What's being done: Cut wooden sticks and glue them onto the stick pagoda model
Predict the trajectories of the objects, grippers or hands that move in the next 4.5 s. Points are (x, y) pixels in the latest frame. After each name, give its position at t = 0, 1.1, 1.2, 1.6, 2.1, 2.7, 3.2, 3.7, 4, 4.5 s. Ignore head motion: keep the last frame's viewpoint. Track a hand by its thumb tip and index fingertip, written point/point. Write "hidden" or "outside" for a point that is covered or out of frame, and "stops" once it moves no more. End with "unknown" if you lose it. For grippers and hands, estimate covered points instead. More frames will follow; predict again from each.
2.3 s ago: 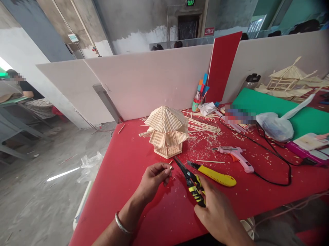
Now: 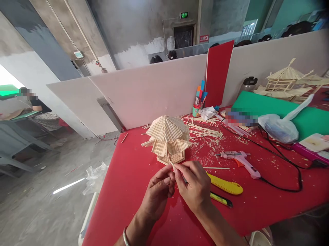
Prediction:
black and yellow snips: (218, 199) (218, 199) (218, 199) (218, 199) (218, 199) (218, 199) (218, 199) (218, 199) (218, 199) (196, 201)
short wooden stick piece: (172, 164) (168, 153) (168, 152) (168, 152) (168, 152) (168, 152) (168, 152) (169, 157) (176, 173) (177, 175)
left hand: (170, 179)/(174, 166) (170, 176)/(170, 157) (170, 176)/(170, 157) (169, 177)/(170, 158) (169, 176)/(169, 157) (169, 177)/(169, 157) (169, 177)/(169, 158) (169, 175)/(173, 161) (177, 174)/(179, 182) (179, 178)/(176, 183)
right hand: (179, 169)/(174, 165) (173, 156)/(170, 153) (173, 156)/(170, 153) (173, 156)/(170, 154) (173, 156)/(169, 152) (175, 158)/(168, 150) (174, 158)/(168, 150) (175, 163)/(170, 156) (183, 174)/(178, 174) (192, 219)/(194, 183)

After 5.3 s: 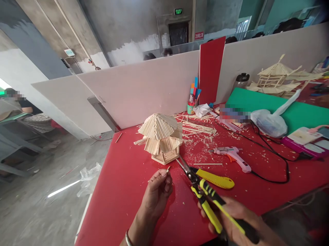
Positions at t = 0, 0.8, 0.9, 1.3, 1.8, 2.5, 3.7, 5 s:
short wooden stick piece: (168, 171) (169, 176) (169, 175) (168, 175) (168, 176) (169, 181) (168, 183) (172, 184)
left hand: (168, 174)/(165, 179) (170, 178)/(170, 181) (170, 177)/(171, 181) (169, 176)/(170, 180) (170, 179)/(172, 184) (174, 183)/(172, 192) (177, 190)/(169, 196) (174, 184)/(169, 195)

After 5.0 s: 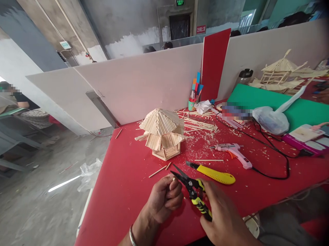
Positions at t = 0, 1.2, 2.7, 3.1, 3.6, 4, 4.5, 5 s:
black and yellow snips: (196, 194) (194, 196) (193, 199) (194, 199) (194, 198) (194, 197) (196, 190) (196, 202)
left hand: (176, 179)/(170, 190) (175, 178)/(171, 187) (175, 179)/(168, 188) (175, 179)/(167, 189) (176, 181)/(168, 190) (177, 181)/(169, 190) (172, 170)/(172, 185) (173, 170)/(171, 191)
right hand: (209, 212)/(198, 182) (209, 215)/(197, 185) (208, 215)/(195, 188) (208, 213)/(196, 187) (207, 212)/(196, 185) (210, 212)/(196, 188) (206, 200)/(201, 176) (181, 180)/(177, 181)

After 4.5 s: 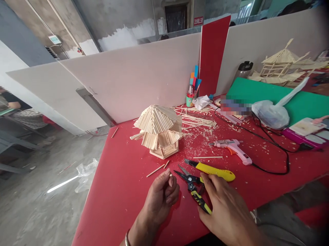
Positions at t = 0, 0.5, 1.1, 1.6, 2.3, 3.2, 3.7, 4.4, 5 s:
black and yellow snips: (195, 189) (195, 203) stops
short wooden stick piece: (170, 176) (174, 178) (171, 162) (159, 146) stops
left hand: (170, 170)/(170, 185) (171, 170)/(169, 192) (164, 172)/(168, 162) (162, 179)/(162, 153) (161, 173)/(163, 151) (164, 174)/(159, 152) (167, 175)/(160, 152) (165, 173)/(158, 152) (165, 173)/(158, 151)
right hand: (205, 199)/(200, 174) (180, 180)/(175, 181) (177, 166)/(173, 164) (164, 150)/(160, 147) (163, 149)/(158, 146) (164, 150)/(158, 145) stops

